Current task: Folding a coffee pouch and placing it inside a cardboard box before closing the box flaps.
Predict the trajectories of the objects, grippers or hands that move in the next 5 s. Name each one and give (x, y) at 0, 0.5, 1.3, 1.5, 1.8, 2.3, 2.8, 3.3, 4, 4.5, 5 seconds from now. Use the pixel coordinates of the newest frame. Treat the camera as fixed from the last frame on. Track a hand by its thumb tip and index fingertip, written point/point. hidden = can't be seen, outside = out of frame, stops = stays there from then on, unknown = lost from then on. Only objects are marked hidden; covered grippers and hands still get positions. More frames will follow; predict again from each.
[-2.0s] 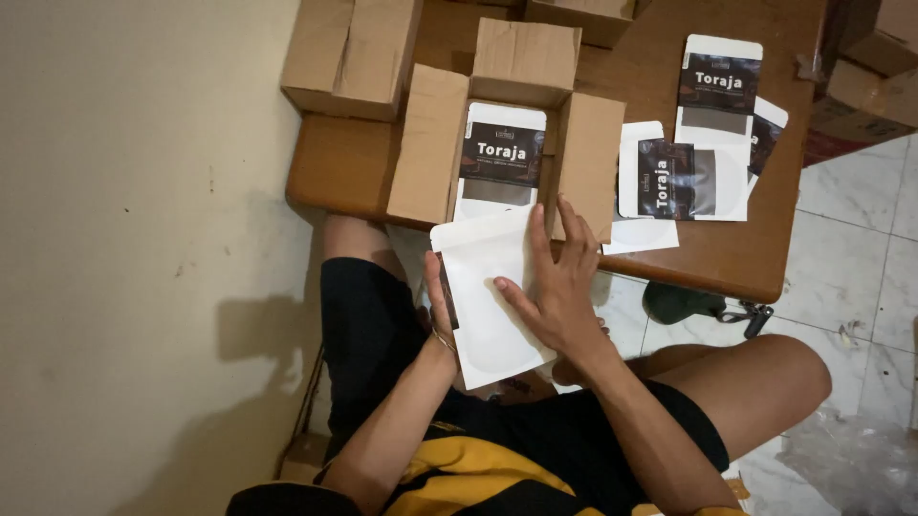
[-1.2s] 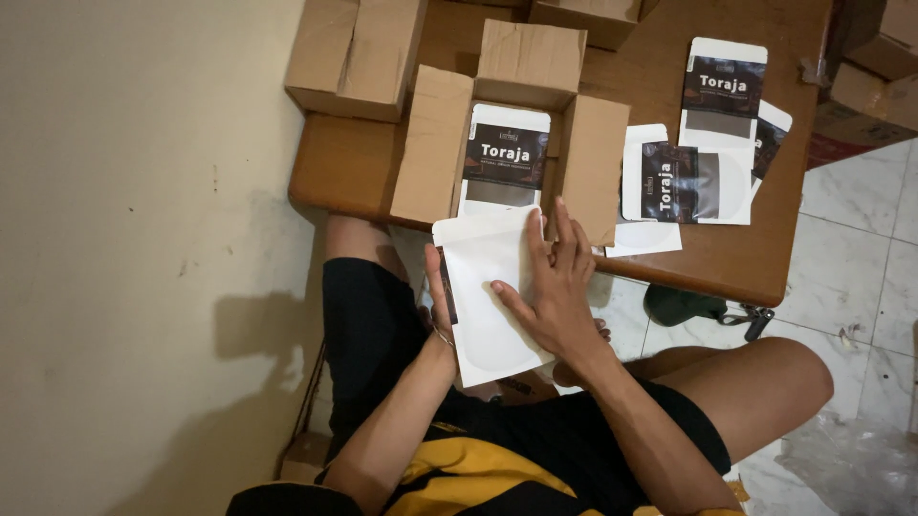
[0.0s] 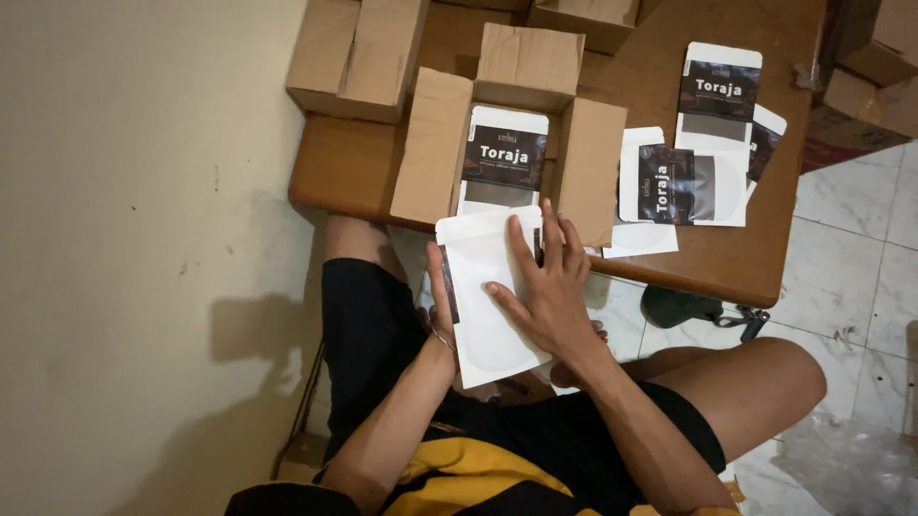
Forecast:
white coffee pouch with dark label: (498, 295) (500, 294) (515, 263) (509, 265) (515, 263) (520, 265) (528, 268) (530, 270) (534, 272) (542, 275) (542, 275)
left hand: (423, 246)/(492, 230) (430, 242)/(492, 226) (451, 200)/(506, 192) (449, 202)/(507, 197) (451, 208)/(506, 197) (453, 214)/(510, 202) (466, 216)/(516, 205) (472, 215)/(519, 206) (478, 215)/(517, 208) (500, 214)/(547, 218) (491, 217)/(532, 222)
right hand: (485, 283)/(506, 219) (483, 276)/(514, 218) (515, 246)/(534, 194) (505, 251)/(522, 203) (504, 251)/(519, 198) (509, 250)/(534, 193) (513, 248)/(529, 195) (508, 251)/(520, 199) (516, 249)/(517, 199) (518, 253)/(508, 204) (518, 255)/(506, 209)

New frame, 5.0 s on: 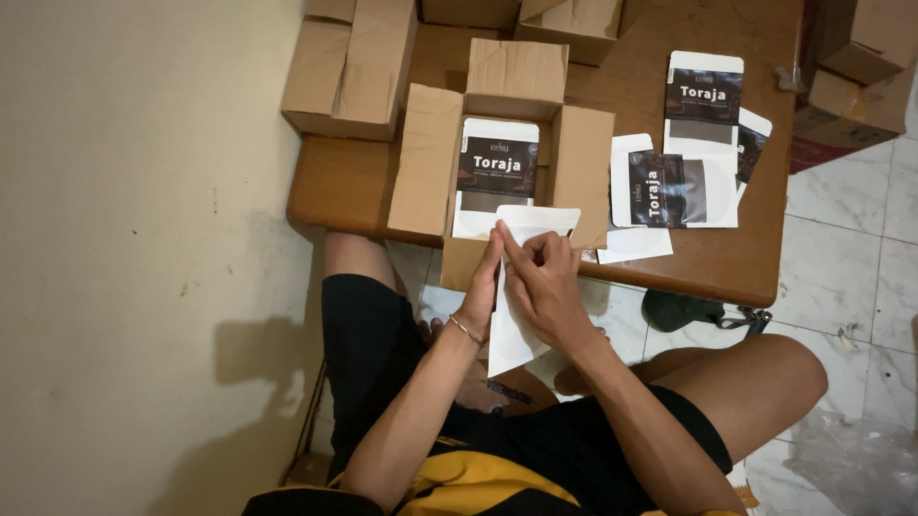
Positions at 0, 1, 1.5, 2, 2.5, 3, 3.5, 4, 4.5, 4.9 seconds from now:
white coffee pouch with dark label: (534, 285) (529, 285) (526, 282) (525, 283) (521, 277) (519, 276) (519, 276) (517, 276) (512, 275) (510, 274)
left hand: (481, 230)/(522, 234) (483, 227)/(526, 224) (472, 230)/(505, 222) (470, 221)/(514, 211) (457, 227)/(500, 214) (455, 225)/(497, 214) (456, 224)/(503, 215) (457, 229)/(504, 216) (449, 226)/(498, 208) (445, 221)/(499, 201)
right hand: (509, 266)/(495, 222) (509, 269)/(495, 225) (505, 266)/(494, 223) (502, 265)/(497, 219) (503, 257)/(514, 205) (513, 258)/(534, 201) (519, 255)/(538, 197) (521, 254)/(529, 203) stops

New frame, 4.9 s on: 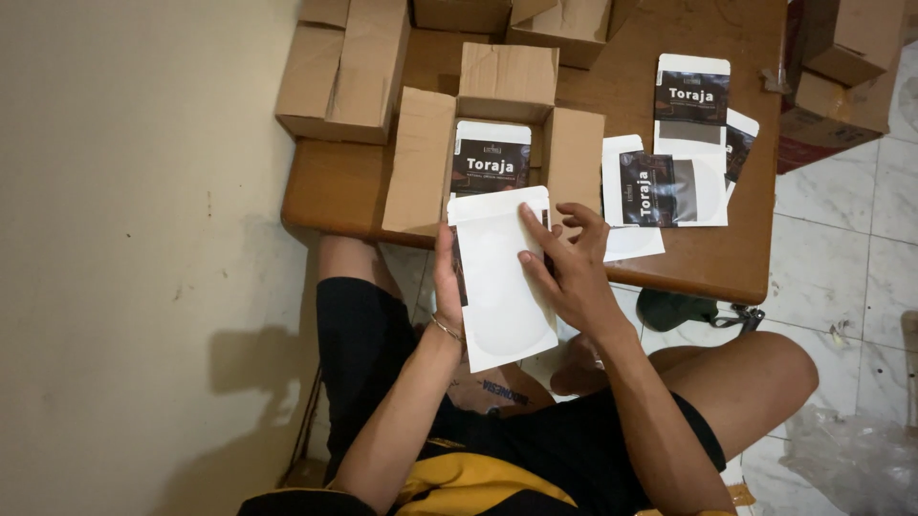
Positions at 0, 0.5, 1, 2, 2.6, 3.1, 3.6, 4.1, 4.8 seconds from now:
white coffee pouch with dark label: (505, 277) (501, 274) (507, 273) (529, 277) (552, 270) (553, 271) (545, 272) (543, 275) (534, 277)
left hand: (440, 226)/(492, 205) (432, 226)/(488, 205) (439, 223)/(476, 205) (529, 235)/(478, 194) (545, 252)/(520, 191) (539, 247)/(542, 206) (529, 248)/(546, 206) (526, 250)/(537, 203) (518, 256)/(538, 204)
right hand: (519, 256)/(520, 208) (516, 256)/(522, 203) (534, 238)/(547, 208) (611, 239)/(538, 236) (636, 243)/(578, 223) (639, 249)/(584, 227) (624, 242)/(567, 229) (618, 240)/(569, 241) (593, 227)/(553, 235)

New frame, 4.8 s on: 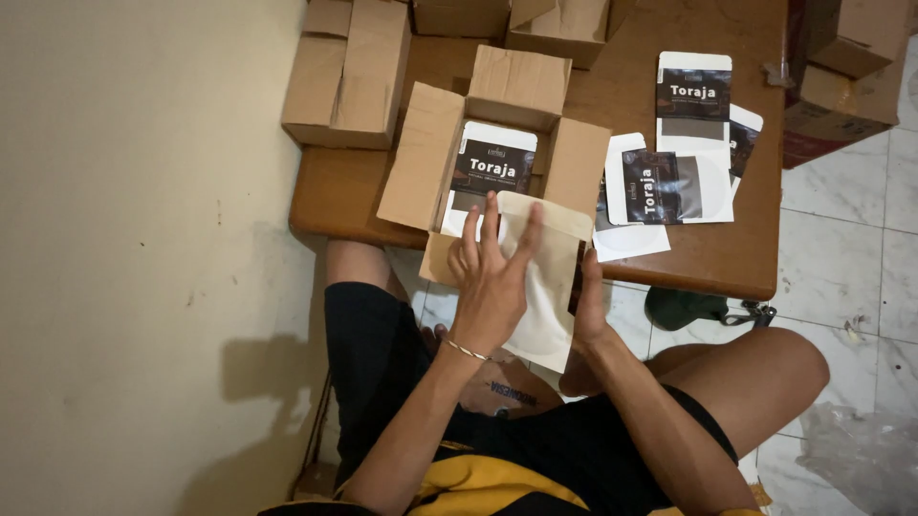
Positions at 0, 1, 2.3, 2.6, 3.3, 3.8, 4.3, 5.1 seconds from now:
white coffee pouch with dark label: (536, 280) (534, 287) (532, 291) stops
left hand: (520, 258)/(539, 206) (525, 266)/(554, 215) (532, 277)/(548, 220) (543, 282)/(547, 220) (545, 288)/(577, 231) (548, 285)/(585, 236) (545, 280)/(574, 232) (547, 274)/(554, 223)
right hand: (595, 230)/(555, 237) (603, 242)/(547, 246) (594, 257)/(548, 258) (591, 258)/(560, 234) (587, 258)/(533, 250) (584, 253)/(531, 248) (585, 257)/(526, 252) (593, 262)/(552, 245)

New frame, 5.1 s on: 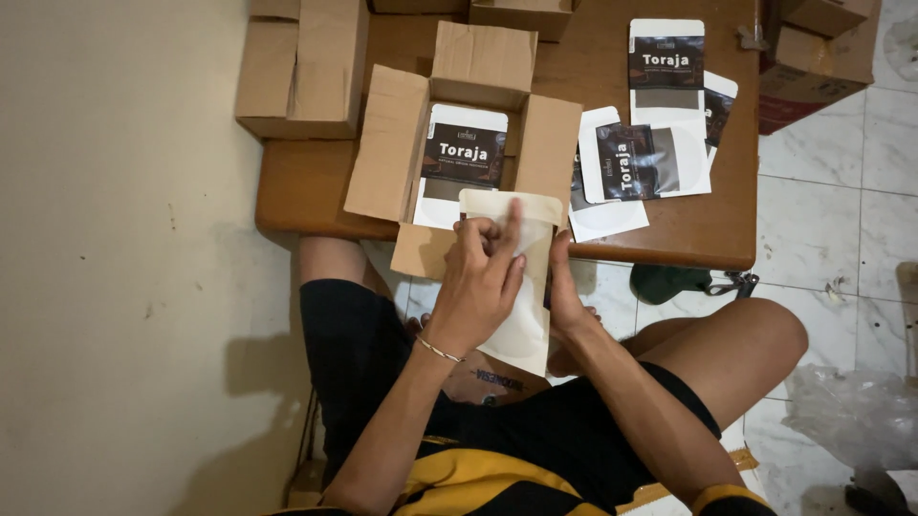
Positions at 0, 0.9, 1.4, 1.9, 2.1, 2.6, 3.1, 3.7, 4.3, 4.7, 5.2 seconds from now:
white coffee pouch with dark label: (508, 280) (509, 272) (506, 276) (510, 271) (512, 270) (511, 266) (520, 266) (517, 260) stops
left hand: (521, 255)/(525, 203) (521, 254)/(498, 190) (521, 260)/(521, 202) (527, 264)/(531, 208) (528, 260)/(508, 197) (530, 256)/(522, 198) (533, 258)/(531, 202) (535, 252)/(524, 195) (530, 250)/(513, 193) (530, 251)/(508, 192) (528, 249)/(542, 197)
right hand: (567, 240)/(527, 223) (570, 216)/(532, 232) (567, 219)/(519, 218) (576, 217)/(527, 216) (576, 213)/(530, 212) (568, 226)/(533, 211) (585, 203)/(546, 229) (571, 224)/(543, 210) (567, 218)/(530, 218) (568, 222)/(527, 224) (574, 209)/(532, 219)

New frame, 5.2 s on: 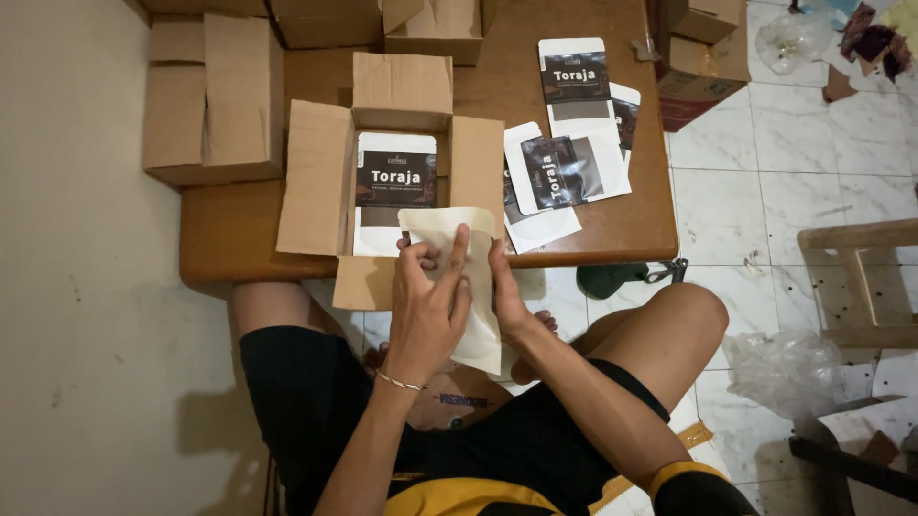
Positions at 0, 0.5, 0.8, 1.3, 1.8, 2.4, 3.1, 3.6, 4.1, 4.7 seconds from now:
white coffee pouch with dark label: (452, 288) (455, 287) (451, 288) (459, 288) (456, 288) (454, 287) (456, 282) (464, 285) (461, 287) (481, 295)
left hand: (464, 278)/(469, 226) (473, 286)/(475, 231) (466, 282)/(446, 226) (466, 283)/(452, 229) (463, 285)/(452, 236) (451, 276)/(418, 223) (455, 278)/(445, 223) (457, 280)/(437, 221) (438, 274)/(429, 224) (456, 276)/(433, 215)
right hand: (505, 231)/(469, 243) (514, 229)/(479, 239) (502, 253)/(481, 227) (511, 211)/(501, 238) (511, 231)/(482, 250) (509, 233)/(484, 229) (528, 238)/(490, 242) (535, 230)/(493, 234) (531, 241)/(494, 239) (548, 235)/(507, 236)

